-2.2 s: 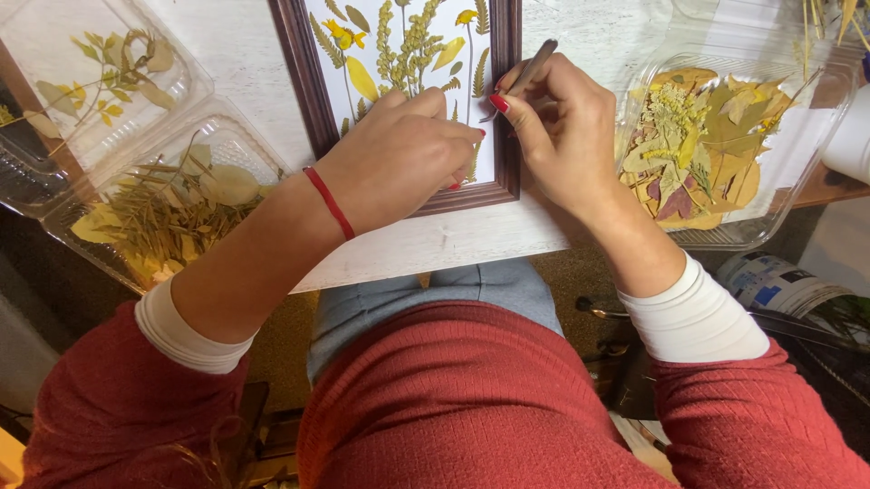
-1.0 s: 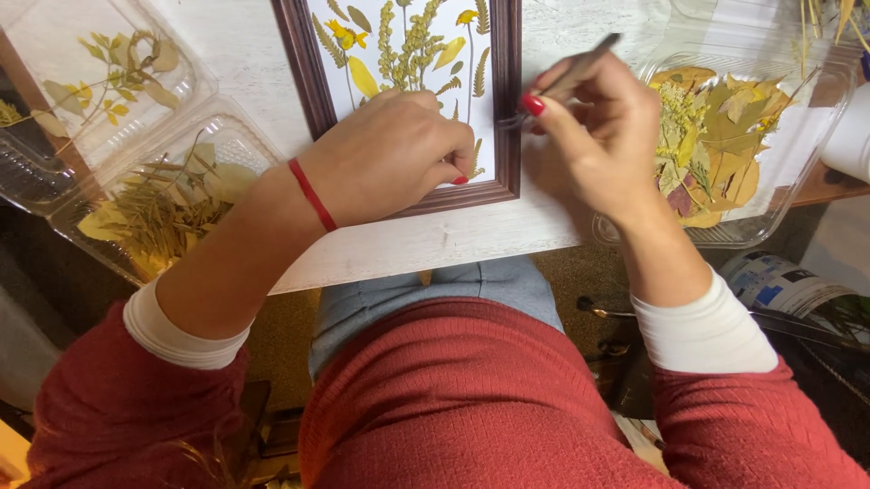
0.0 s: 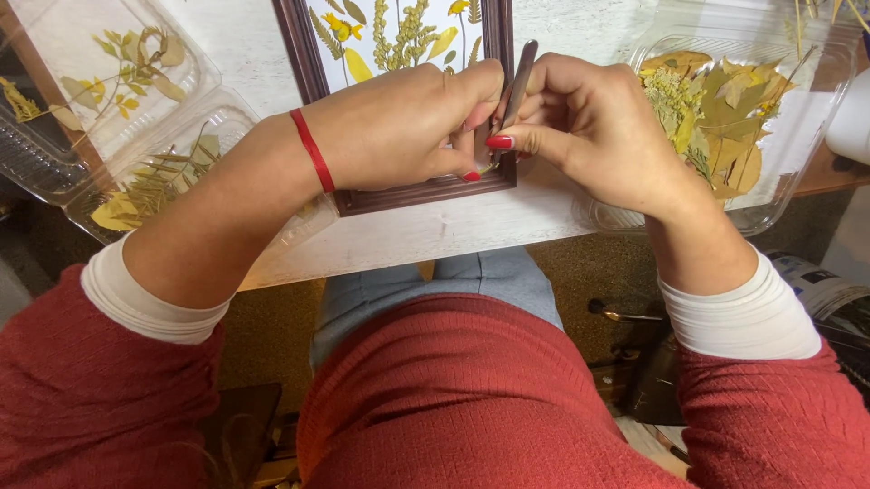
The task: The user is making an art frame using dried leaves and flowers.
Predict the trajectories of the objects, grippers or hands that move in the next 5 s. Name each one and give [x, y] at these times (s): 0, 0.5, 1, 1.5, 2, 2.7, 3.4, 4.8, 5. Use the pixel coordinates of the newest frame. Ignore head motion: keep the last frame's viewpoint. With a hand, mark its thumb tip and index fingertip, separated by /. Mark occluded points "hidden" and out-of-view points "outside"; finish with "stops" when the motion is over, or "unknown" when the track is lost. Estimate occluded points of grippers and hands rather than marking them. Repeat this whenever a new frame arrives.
metal tweezers: [515, 98] [560, 74] [552, 81] [549, 82] [545, 84] [544, 82] [542, 81] [567, 135] [565, 135]
small dried fern leaf: [489, 166] [496, 129] [491, 115] [492, 120] [490, 120] [486, 113] [483, 109] stops
left hand: [475, 162]/[469, 119] [445, 103]/[438, 87] [432, 124]/[444, 97] [461, 144]/[481, 113] [464, 145]/[483, 111] [467, 150]/[479, 116] [471, 158]/[479, 118] [469, 161]/[479, 137] [469, 167]/[480, 135]
right hand: [503, 135]/[511, 115] [535, 100]/[545, 88] [528, 93]/[543, 84] [526, 94]/[543, 86] [522, 94]/[539, 87] [521, 93]/[538, 86] [519, 94]/[538, 88] [544, 141]/[567, 128] [542, 141]/[566, 129]

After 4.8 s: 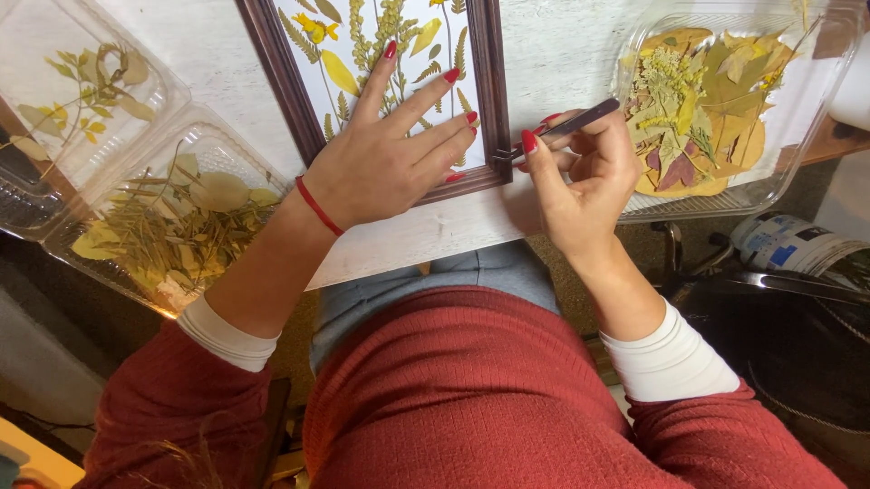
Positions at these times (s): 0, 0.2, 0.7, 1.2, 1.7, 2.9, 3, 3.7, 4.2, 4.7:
metal tweezers: [559, 130] [556, 131] [555, 130] [512, 163] [471, 178] [467, 163] stops
left hand: [455, 162]/[465, 135] [456, 168]/[466, 133] [457, 186]/[467, 124] [459, 181]/[464, 128] [442, 158]/[450, 128] [404, 144]/[411, 105] [397, 141]/[403, 103] [371, 143]/[378, 102] [371, 158]/[375, 109] [367, 165]/[373, 115]
right hand: [534, 137]/[558, 124] [532, 138]/[557, 125] [532, 137]/[556, 121] [504, 167]/[514, 171] [468, 190]/[473, 163] [464, 176]/[470, 158] [465, 176]/[470, 158] [467, 178]/[474, 163] [468, 185]/[478, 174] [469, 187]/[479, 176]

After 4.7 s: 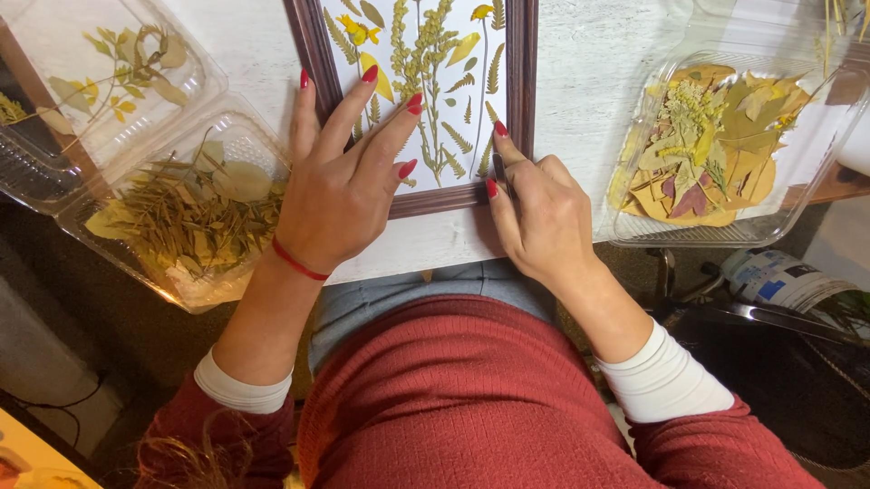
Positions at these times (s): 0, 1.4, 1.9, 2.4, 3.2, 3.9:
metal tweezers: [499, 168] [681, 14] outside outside [583, 108] [528, 211]
left hand: [399, 157]/[413, 107] [462, 147]/[465, 95] outside unknown
right hand: [496, 188]/[507, 178] [657, 5]/[669, 7] outside outside [487, 214]/[490, 192] [485, 196]/[489, 181]

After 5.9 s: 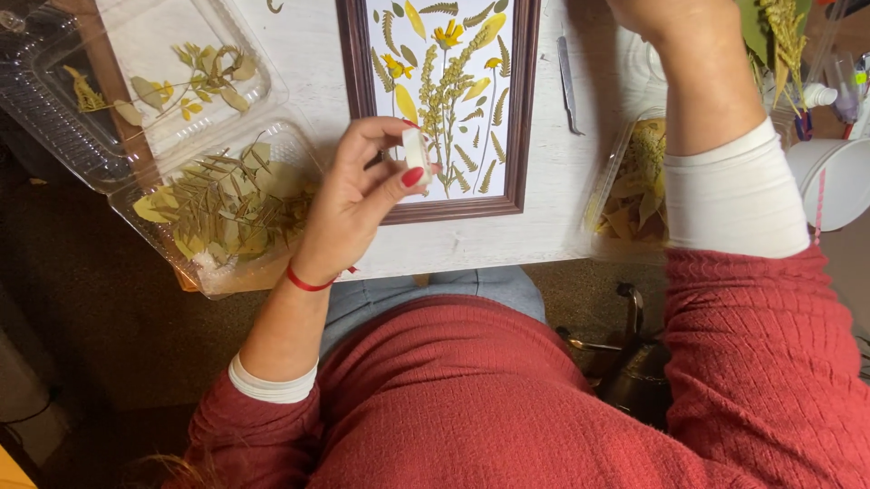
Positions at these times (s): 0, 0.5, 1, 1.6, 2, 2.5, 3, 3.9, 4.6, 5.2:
small roll of tape: [415, 153] [417, 124] [482, 175] stops
blue and black scissors: hidden [617, 64] [599, 170] [590, 178] [586, 176] [584, 173] [582, 167] [579, 164] [583, 162] [588, 155]
left hand: [415, 176]/[409, 132] [416, 153]/[417, 106] [476, 206]/[483, 154] [473, 212]/[490, 156] [469, 206]/[491, 162] [467, 204]/[492, 164] [469, 203]/[494, 162] [474, 201]/[493, 163] stops

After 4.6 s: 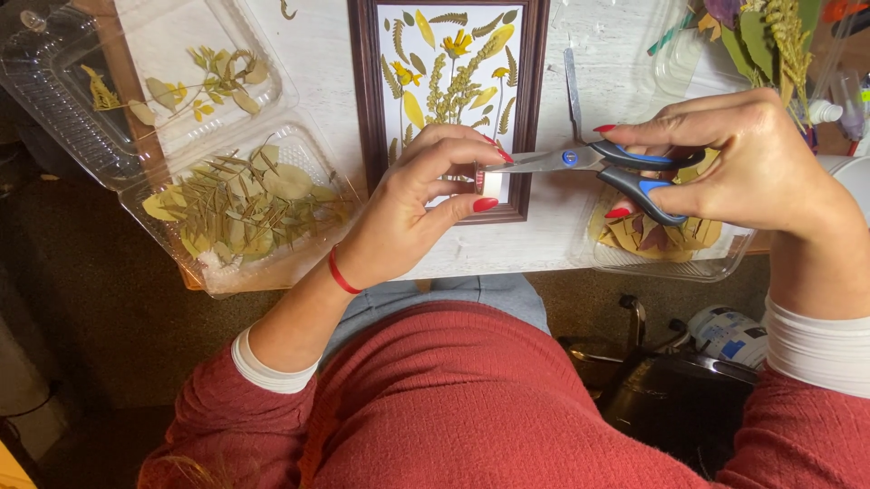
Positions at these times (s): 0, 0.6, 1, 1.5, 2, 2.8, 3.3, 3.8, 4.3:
small roll of tape: [488, 182] [487, 177] [484, 159] [425, 48] outside outside outside hidden hidden
blue and black scissors: [590, 160] [596, 154] [604, 141] outside outside outside outside stops
small piece of tape: hidden hidden hidden hidden hidden hidden [530, 35] [519, 63] [508, 67]
left hand: [479, 202]/[500, 163] [482, 196]/[501, 159] [477, 189]/[492, 130] [434, 74]/[418, 0] outside outside [501, 59]/[525, 19] [496, 81]/[520, 42] [486, 88]/[505, 50]
right hand: [652, 193]/[614, 134] [662, 190]/[628, 128] [646, 196]/[629, 120] [605, 10]/outside outside [589, 3]/outside [557, 48]/[583, 48] [546, 65]/[580, 75] [539, 70]/[577, 89]

